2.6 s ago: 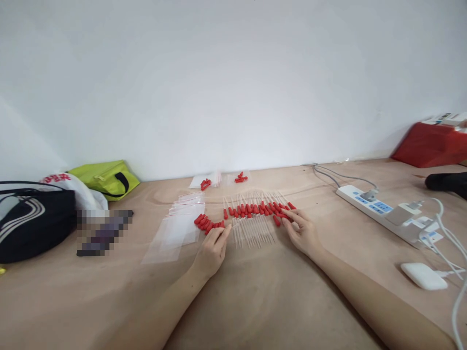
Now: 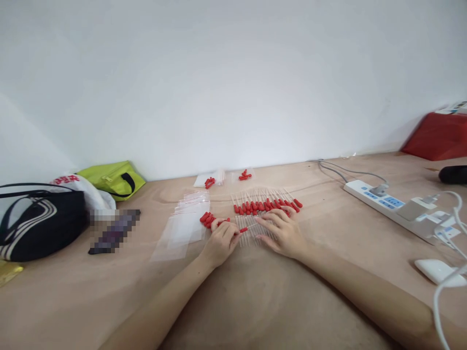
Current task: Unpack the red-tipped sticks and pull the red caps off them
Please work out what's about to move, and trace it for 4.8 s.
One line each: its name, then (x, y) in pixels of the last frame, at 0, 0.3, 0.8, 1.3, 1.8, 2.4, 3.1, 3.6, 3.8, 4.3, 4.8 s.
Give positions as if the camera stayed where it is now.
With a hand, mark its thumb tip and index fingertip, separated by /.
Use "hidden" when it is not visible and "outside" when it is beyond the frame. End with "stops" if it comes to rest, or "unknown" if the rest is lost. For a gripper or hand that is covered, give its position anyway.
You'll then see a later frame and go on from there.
red-tipped clear stick: (244, 229) (247, 232) (248, 238) (248, 239) (226, 222) (206, 208) (197, 211) hidden hidden hidden hidden
red-tipped clear stick: (236, 209) (236, 209) (236, 209) (236, 209) (236, 209) (236, 209) (236, 209) (236, 210) (237, 209) (233, 224) (247, 237)
left hand: (240, 233)/(237, 238) (243, 235)/(245, 232) (244, 236)/(245, 237) (242, 236)/(245, 241) (233, 233)/(236, 234) (205, 212)/(204, 205) (202, 209)/(202, 210) (236, 204)/(230, 210) (234, 203)/(231, 209) (235, 226)/(234, 225) (246, 240)/(247, 239)
right hand: (260, 235)/(255, 221) (260, 231)/(256, 230) (262, 236)/(260, 238) (263, 237)/(261, 239) (269, 232)/(267, 233) (276, 222)/(271, 219) (263, 229)/(265, 218) (279, 214)/(277, 213) (278, 215)/(275, 215) (280, 220)/(279, 204) (258, 238)/(254, 235)

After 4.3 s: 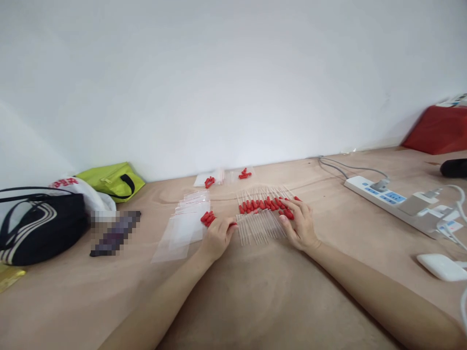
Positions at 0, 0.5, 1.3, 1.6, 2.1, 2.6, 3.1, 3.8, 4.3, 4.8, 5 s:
red-tipped clear stick: (233, 224) (248, 235) (223, 221) (205, 213) (205, 217) hidden hidden hidden hidden hidden hidden
red-tipped clear stick: hidden (241, 209) (241, 209) (241, 209) (241, 209) (242, 207) (243, 206) (248, 229) (250, 230) (251, 234) (252, 237)
left hand: (235, 225)/(234, 224) (247, 239)/(248, 238) (222, 228)/(224, 226) (209, 214)/(203, 212) (214, 216)/(210, 217) (249, 209)/(243, 209) (245, 200)/(241, 205) (243, 230)/(242, 230) (248, 234)/(252, 223) (250, 235)/(253, 235) (249, 236)/(252, 238)
right hand: (281, 218)/(279, 202) (259, 236)/(255, 233) (280, 217)/(278, 218) (279, 216)/(275, 214) (271, 222)/(267, 218) (278, 215)/(277, 214) (283, 212)/(281, 217) (266, 231)/(260, 220) (265, 229)/(263, 227) (263, 234)/(261, 233) (264, 235)/(262, 235)

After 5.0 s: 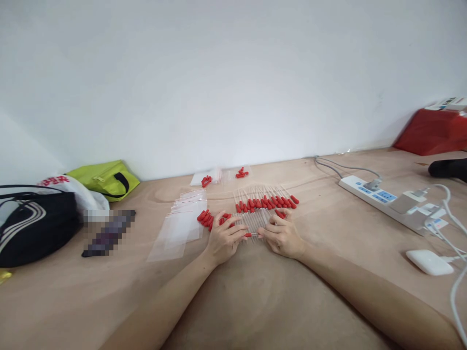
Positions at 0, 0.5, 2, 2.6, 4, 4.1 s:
red-tipped clear stick: (238, 208) (238, 208) hidden (240, 206) (251, 230) (251, 230)
left hand: (246, 235)/(249, 237) (245, 236)/(248, 239) (261, 207)/(254, 206) (247, 205)/(244, 207) (251, 231)/(255, 227) (251, 231)/(254, 228)
right hand: (261, 234)/(259, 234) (262, 235)/(260, 235) (277, 221)/(271, 214) (280, 212)/(278, 203) (263, 230)/(258, 227) (263, 229)/(258, 228)

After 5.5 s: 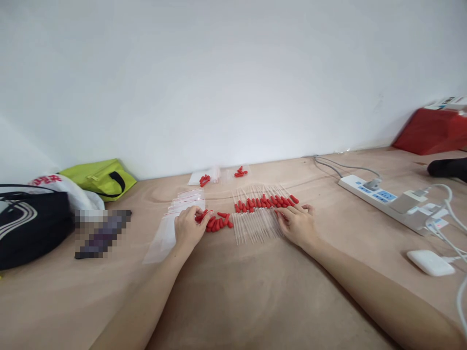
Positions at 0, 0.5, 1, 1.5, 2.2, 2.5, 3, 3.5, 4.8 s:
red-tipped clear stick: (241, 205) (241, 205) (242, 203) (243, 201) (246, 232) (248, 234) (251, 236) (249, 237) hidden
left hand: (210, 213)/(202, 216) (226, 212)/(220, 210) (259, 199)/(248, 204) (247, 200)/(242, 205) (246, 235)/(239, 232) (250, 238)/(251, 227) (248, 236)/(253, 233) (245, 237)/(253, 233) (225, 208)/(222, 211)
right hand: (281, 214)/(277, 213) (278, 218)/(272, 214) (274, 221)/(271, 215) (280, 213)/(276, 207) (261, 233)/(258, 229) (261, 233)/(260, 232) (263, 233)/(262, 235) (266, 234)/(264, 236) (276, 221)/(271, 217)

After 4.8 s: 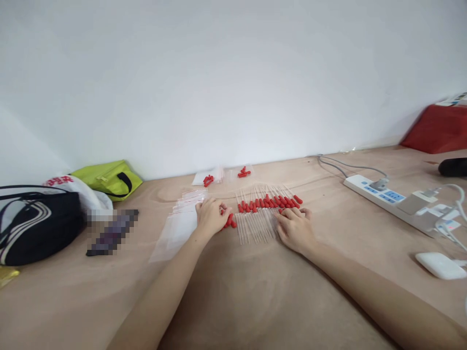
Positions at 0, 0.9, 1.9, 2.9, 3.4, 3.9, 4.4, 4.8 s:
red-tipped clear stick: (244, 207) (245, 205) (254, 227) (253, 237) (213, 211) (208, 210) hidden hidden
left hand: (229, 208)/(225, 211) (243, 201)/(240, 205) (249, 229)/(248, 230) (248, 235)/(252, 238) (219, 208)/(214, 205) (219, 208)/(211, 211) (241, 204)/(232, 206) (239, 198)/(236, 199)
right hand: (280, 221)/(275, 217) (286, 215)/(280, 212) (264, 229)/(261, 226) (269, 234)/(267, 235) (283, 215)/(277, 209) (280, 219)/(274, 213) (272, 223)/(273, 215) (282, 213)/(279, 204)

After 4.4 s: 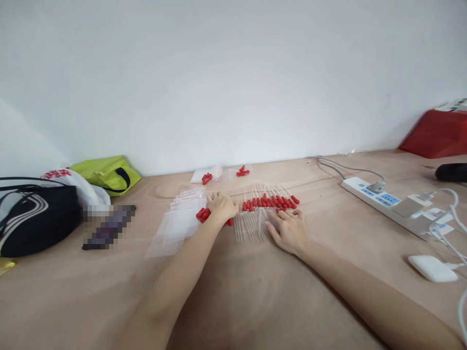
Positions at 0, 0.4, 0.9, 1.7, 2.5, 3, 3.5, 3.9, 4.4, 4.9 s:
red-tipped clear stick: (235, 207) (236, 197) (242, 225) (246, 226) (245, 234) (197, 202) (199, 201) hidden hidden hidden
left hand: (238, 202)/(229, 205) (236, 196)/(233, 197) (242, 227)/(243, 224) (245, 228)/(249, 226) (237, 232)/(242, 235) (199, 205)/(197, 201) (204, 199)/(202, 202) (251, 221)/(252, 220) (255, 210)/(250, 210) (248, 202)/(245, 207)
right hand: (268, 222)/(269, 214) (278, 213)/(275, 204) (262, 230)/(259, 217) (263, 228)/(257, 226) (272, 229)/(267, 230) (280, 214)/(275, 210) (280, 216)/(275, 213) (272, 221)/(272, 215) (278, 214)/(276, 213) (277, 214)/(275, 214)

